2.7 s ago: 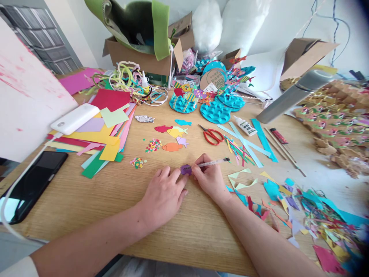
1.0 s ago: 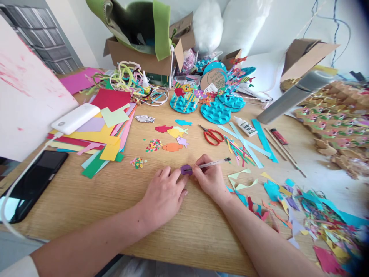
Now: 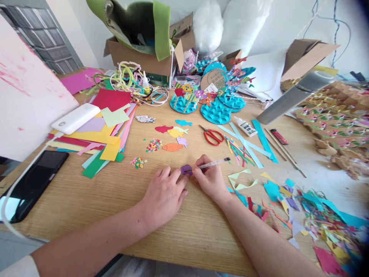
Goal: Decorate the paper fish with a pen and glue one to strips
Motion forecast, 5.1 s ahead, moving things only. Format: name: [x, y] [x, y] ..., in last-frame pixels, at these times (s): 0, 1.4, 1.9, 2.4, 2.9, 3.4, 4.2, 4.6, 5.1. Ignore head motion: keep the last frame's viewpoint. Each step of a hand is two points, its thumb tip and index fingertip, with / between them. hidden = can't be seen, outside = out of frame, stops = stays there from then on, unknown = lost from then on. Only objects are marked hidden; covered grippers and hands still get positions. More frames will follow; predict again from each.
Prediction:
clear pen with black tip: [209, 164] [209, 164] [212, 165] [209, 162] [207, 163] [207, 163] [207, 163] [223, 166] [214, 165]
right hand: [192, 168]/[196, 170] [192, 168]/[196, 170] [195, 166]/[199, 170] [192, 163]/[196, 166] [190, 163]/[194, 166] [189, 163]/[193, 166] [191, 163]/[195, 167] [203, 160]/[207, 166] [195, 162]/[199, 166]

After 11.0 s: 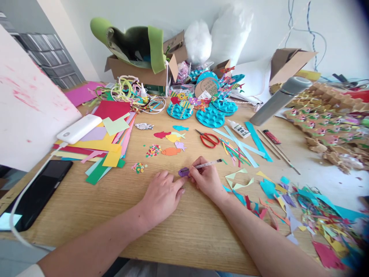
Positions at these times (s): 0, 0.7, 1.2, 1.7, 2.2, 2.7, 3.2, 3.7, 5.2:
clear pen with black tip: [202, 165] [204, 165] [203, 165] [220, 165] [220, 167] [219, 170] [213, 170] [201, 171] [200, 191]
left hand: [182, 190]/[186, 181] [182, 190]/[187, 180] [182, 190]/[187, 180] [182, 189]/[187, 180] [175, 170]/[178, 170] [171, 167]/[174, 161] [168, 163]/[172, 157] [163, 160]/[167, 154] [167, 164]/[169, 155]
right hand: [189, 167]/[192, 170] [189, 167]/[193, 168] [189, 167]/[194, 170] [205, 157]/[207, 162] [204, 158]/[206, 162] [213, 158]/[206, 157] [207, 162]/[201, 160] [192, 166]/[190, 167] [196, 185]/[189, 181]

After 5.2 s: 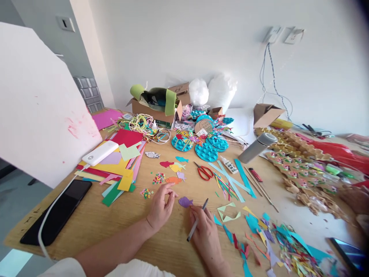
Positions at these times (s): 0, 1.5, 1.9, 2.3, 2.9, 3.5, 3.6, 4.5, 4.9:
clear pen with black tip: [197, 220] [208, 194] [206, 196] [205, 190] [201, 192] stops
dark purple paper fish: [185, 202] [184, 194] [185, 189] stops
left hand: [172, 193]/[175, 186] [175, 209]/[184, 201] [182, 207]/[185, 195] [188, 210]/[187, 195] stops
right hand: [194, 215]/[189, 210] [207, 189]/[198, 183] [196, 187]/[194, 190] [196, 184]/[198, 188] [192, 186]/[195, 192] stops

